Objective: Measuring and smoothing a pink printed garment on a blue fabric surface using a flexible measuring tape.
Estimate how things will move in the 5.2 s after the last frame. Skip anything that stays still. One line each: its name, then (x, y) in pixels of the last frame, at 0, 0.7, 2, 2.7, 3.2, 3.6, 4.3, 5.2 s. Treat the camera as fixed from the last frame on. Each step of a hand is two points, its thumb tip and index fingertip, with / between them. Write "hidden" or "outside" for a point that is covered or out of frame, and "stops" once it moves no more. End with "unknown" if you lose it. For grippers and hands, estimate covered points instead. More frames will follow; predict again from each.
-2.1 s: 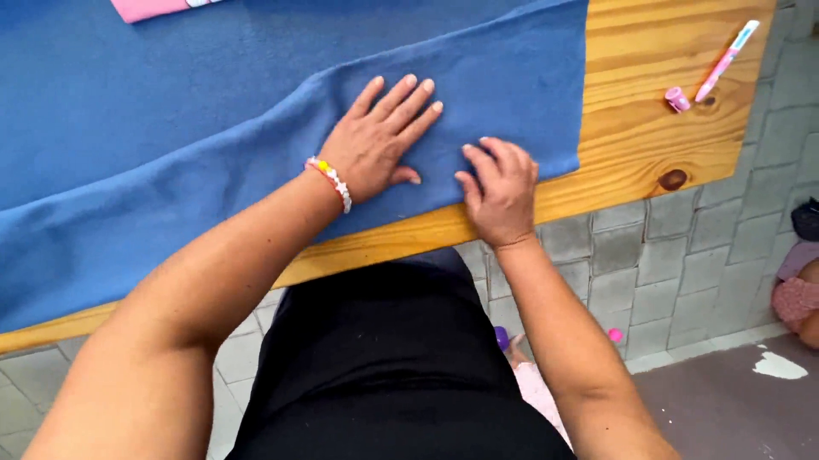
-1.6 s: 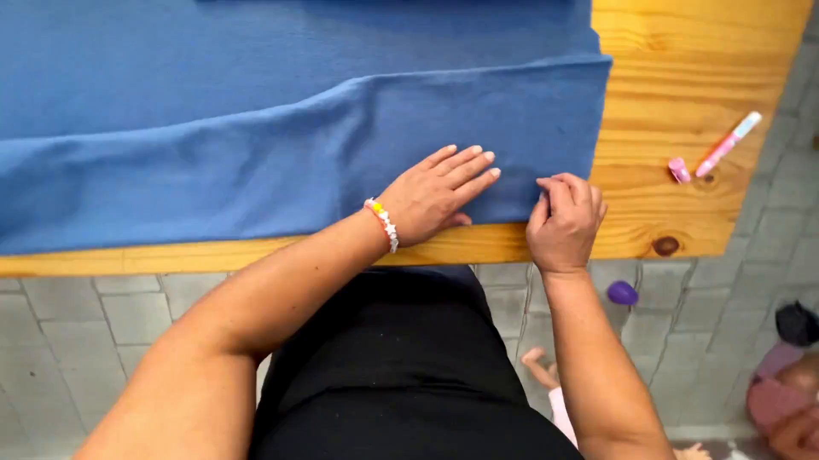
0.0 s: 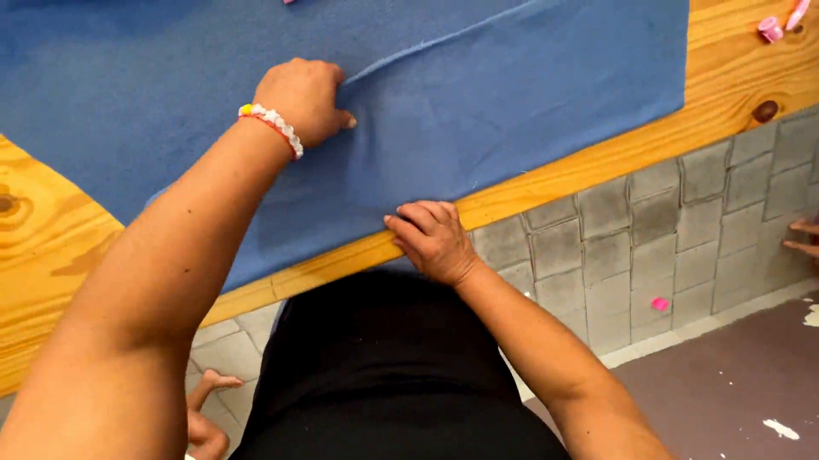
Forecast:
blue fabric: (346, 102) (346, 90) (314, 102) (301, 98) (309, 96) (300, 94) (332, 94) (335, 86)
left hand: (352, 120)/(330, 100) (230, 145)/(217, 127) (46, 253)/(55, 259) (20, 212)/(5, 201) (28, 212)/(26, 211) (106, 214)/(52, 185) (359, 279)/(351, 200) (431, 59)/(421, 46)
right hand: (393, 234)/(388, 219) (395, 235)/(389, 220) (397, 69)/(386, 62) (409, 68)/(399, 65) (400, 56)/(396, 49) (403, 83)/(405, 54) (389, 216)/(379, 143) (443, 107)/(441, 87)

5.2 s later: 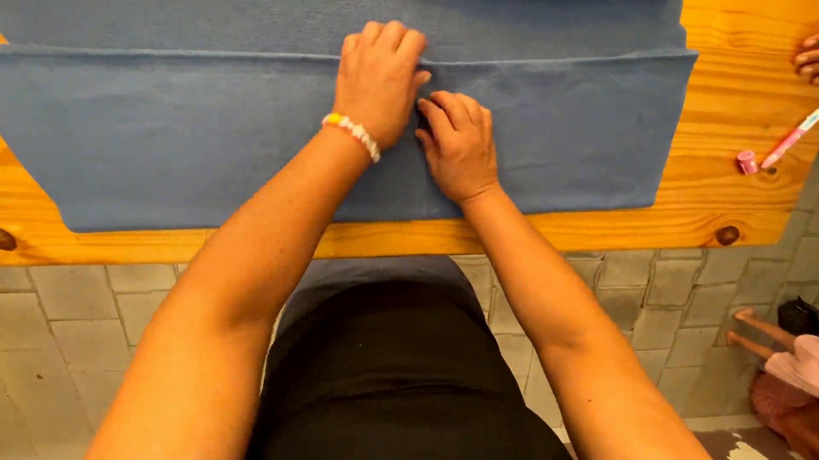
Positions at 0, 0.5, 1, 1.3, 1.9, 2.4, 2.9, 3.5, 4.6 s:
blue fabric: (333, 77) (343, 73) (347, 86) (347, 86) (347, 86) (347, 86) (347, 86) (347, 86) (331, 81)
left hand: (423, 79)/(415, 63) (420, 59)/(438, 47) (416, 170)/(412, 93) (414, 170)/(412, 94) (475, 207)/(463, 127) (483, 217)/(472, 138) (532, 251)/(558, 171) (375, 119)/(362, 78) (333, 64)/(337, 48)
right hand: (420, 126)/(422, 107) (419, 124)/(426, 82) (441, 132)/(491, 63) (494, 117)/(570, 42) (536, 200)/(583, 114) (591, 207)/(638, 134) (559, 229)/(582, 150) (399, 123)/(395, 90) (350, 133)/(348, 68)

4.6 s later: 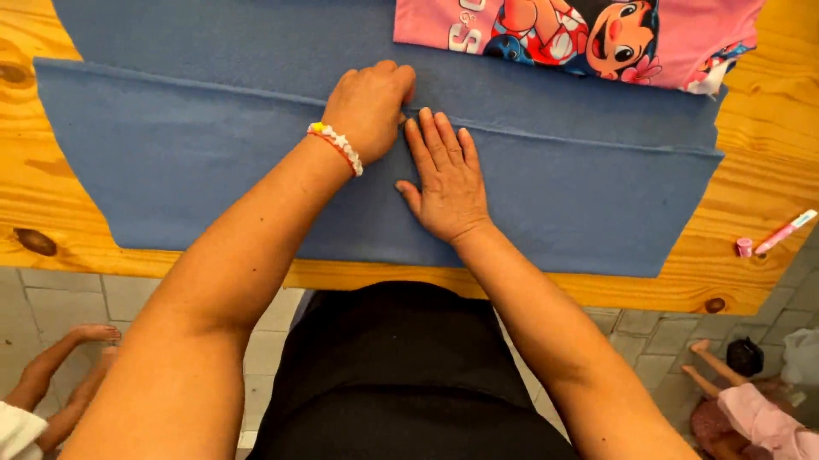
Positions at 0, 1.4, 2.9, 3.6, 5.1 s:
blue fabric: (377, 115) (367, 118) (390, 121) (419, 123) (402, 119)
left hand: (393, 113)/(401, 101) (270, 99)/(282, 85) (345, 209)/(322, 123) (591, 154)/(596, 146) (635, 156)/(644, 141)
right hand: (398, 180)/(411, 124) (301, 194)/(307, 107) (524, 200)/(582, 140) (549, 210)/(568, 191) (602, 194)/(625, 181)

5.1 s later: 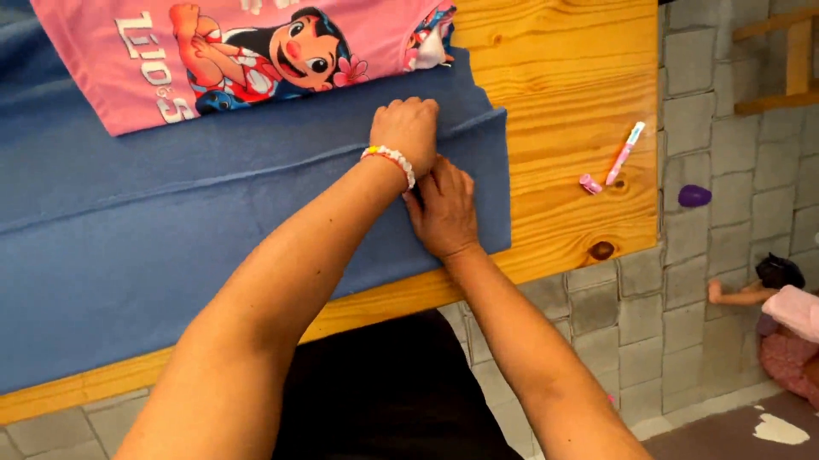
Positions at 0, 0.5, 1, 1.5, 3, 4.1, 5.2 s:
blue fabric: (218, 192) (394, 244) stops
pink measuring tape: hidden hidden hidden hidden hidden (423, 181) (444, 170)
left hand: (430, 143)/(427, 127) (415, 175)/(417, 154) (385, 269)/(357, 190) (319, 325)/(274, 257) outside (416, 156)/(406, 146) unknown
right hand: (402, 192)/(415, 172) (406, 196)/(418, 141) (397, 238)/(433, 167) (340, 311)/(320, 244) (173, 329)/(154, 301) (457, 254)/(456, 249) (481, 264)/(481, 264)

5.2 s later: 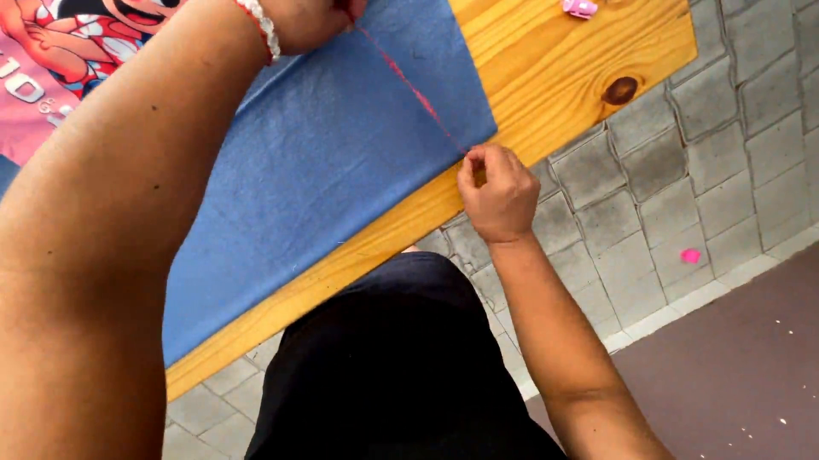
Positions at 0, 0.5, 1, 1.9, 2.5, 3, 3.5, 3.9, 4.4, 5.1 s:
pink measuring tape: (390, 64) (387, 70) (385, 81) (362, 36) (272, 9) (354, 41) (363, 42) (354, 37) stops
right hand: (475, 160)/(473, 160) (454, 170)/(446, 172) (469, 160)/(468, 153) (452, 150)/(452, 147) (435, 164)/(438, 161) (447, 148)/(447, 143) (450, 150)/(448, 141) (451, 153)/(453, 143) stops

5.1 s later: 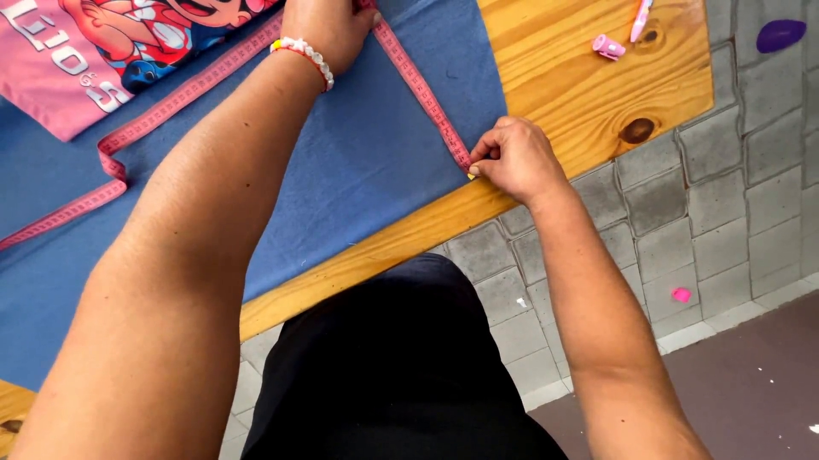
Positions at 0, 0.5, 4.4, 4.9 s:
pink measuring tape: (390, 45) (312, 60) outside (15, 304)
left hand: (376, 15)/(367, 20) (296, 30)/(282, 33) outside (16, 317)/(16, 315)
right hand: (471, 171)/(473, 160) (417, 202)/(419, 194) (106, 367)/(106, 357) (97, 370)/(97, 368)

